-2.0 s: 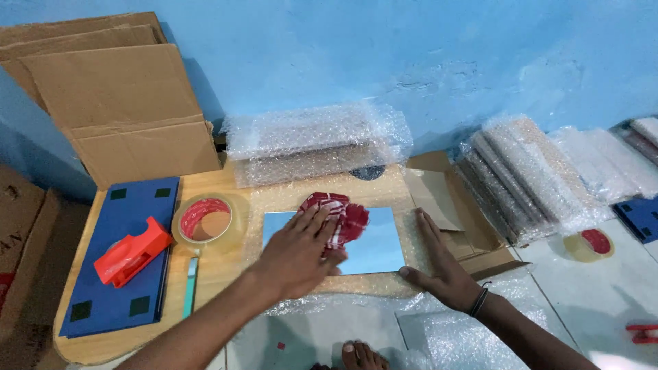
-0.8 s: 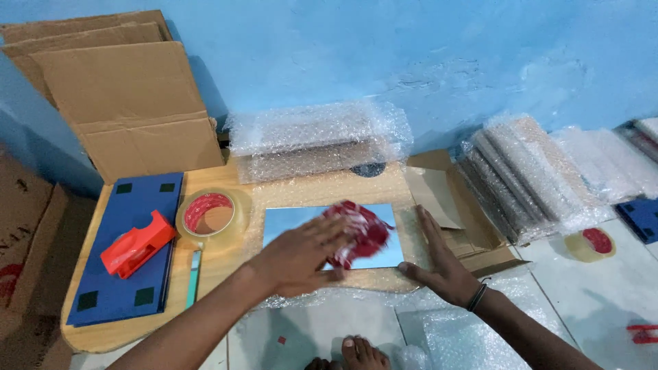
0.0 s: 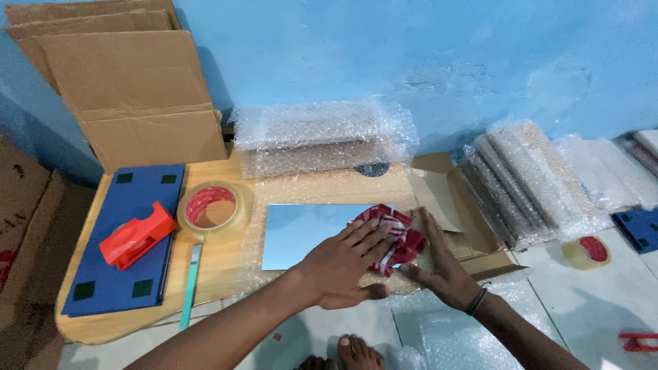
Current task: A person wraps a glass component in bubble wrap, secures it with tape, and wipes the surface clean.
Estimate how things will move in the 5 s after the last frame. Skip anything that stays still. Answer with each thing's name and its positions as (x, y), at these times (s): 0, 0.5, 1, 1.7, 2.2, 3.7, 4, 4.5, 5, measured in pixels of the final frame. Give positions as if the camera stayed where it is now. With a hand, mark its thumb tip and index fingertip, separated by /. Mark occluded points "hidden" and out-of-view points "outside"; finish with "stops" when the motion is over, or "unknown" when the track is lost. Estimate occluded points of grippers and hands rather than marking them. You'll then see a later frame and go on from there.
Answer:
red and white checked cloth: (390, 237) (353, 220) (396, 240) (349, 221) (368, 245) (312, 212) (335, 215) (300, 217) (316, 219)
left hand: (386, 291)/(386, 239) (353, 263)/(349, 219) (395, 295)/(395, 244) (349, 257)/(346, 226) (361, 297)/(363, 249) (321, 250)/(307, 213) (346, 264)/(335, 217) (311, 257)/(295, 220) (333, 268)/(315, 222)

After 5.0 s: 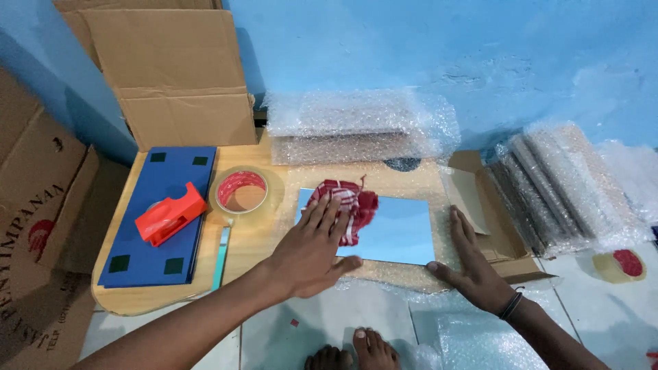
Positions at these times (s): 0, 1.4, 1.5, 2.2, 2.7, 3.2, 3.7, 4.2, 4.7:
red and white checked cloth: (343, 209) (362, 217) (363, 213) (391, 225) (343, 211) (420, 232) (423, 234) (350, 238) (324, 225)
left hand: (358, 259)/(342, 212) (401, 265)/(360, 218) (408, 257)/(366, 212) (399, 276)/(383, 224) (374, 266)/(344, 218) (416, 283)/(416, 235) (420, 288)/(419, 241) (346, 274)/(339, 252) (309, 244)/(307, 234)

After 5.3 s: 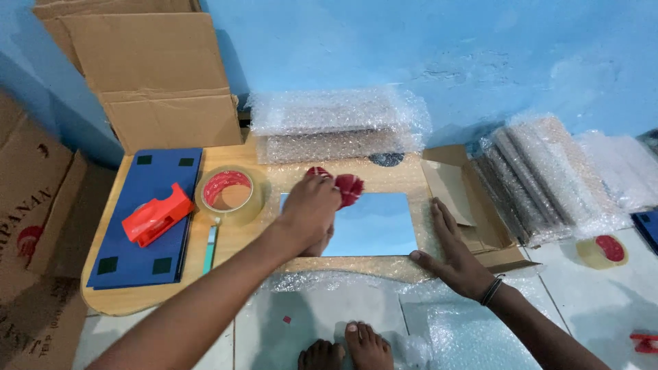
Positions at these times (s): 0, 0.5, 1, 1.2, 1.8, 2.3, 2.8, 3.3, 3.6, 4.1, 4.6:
red and white checked cloth: (335, 189) (402, 202) (407, 222) (397, 193) (403, 236) (414, 233) (416, 224) (368, 230) (331, 226) (312, 198) (366, 191)
left hand: (325, 213)/(328, 206) (410, 248)/(405, 209) (405, 245)/(391, 232) (402, 242)/(400, 202) (362, 254)/(383, 254) (378, 253)/(394, 251) (407, 257)/(420, 237) (356, 261)/(351, 254) (316, 259)/(309, 254) (328, 234)/(305, 218) (392, 244)/(367, 204)

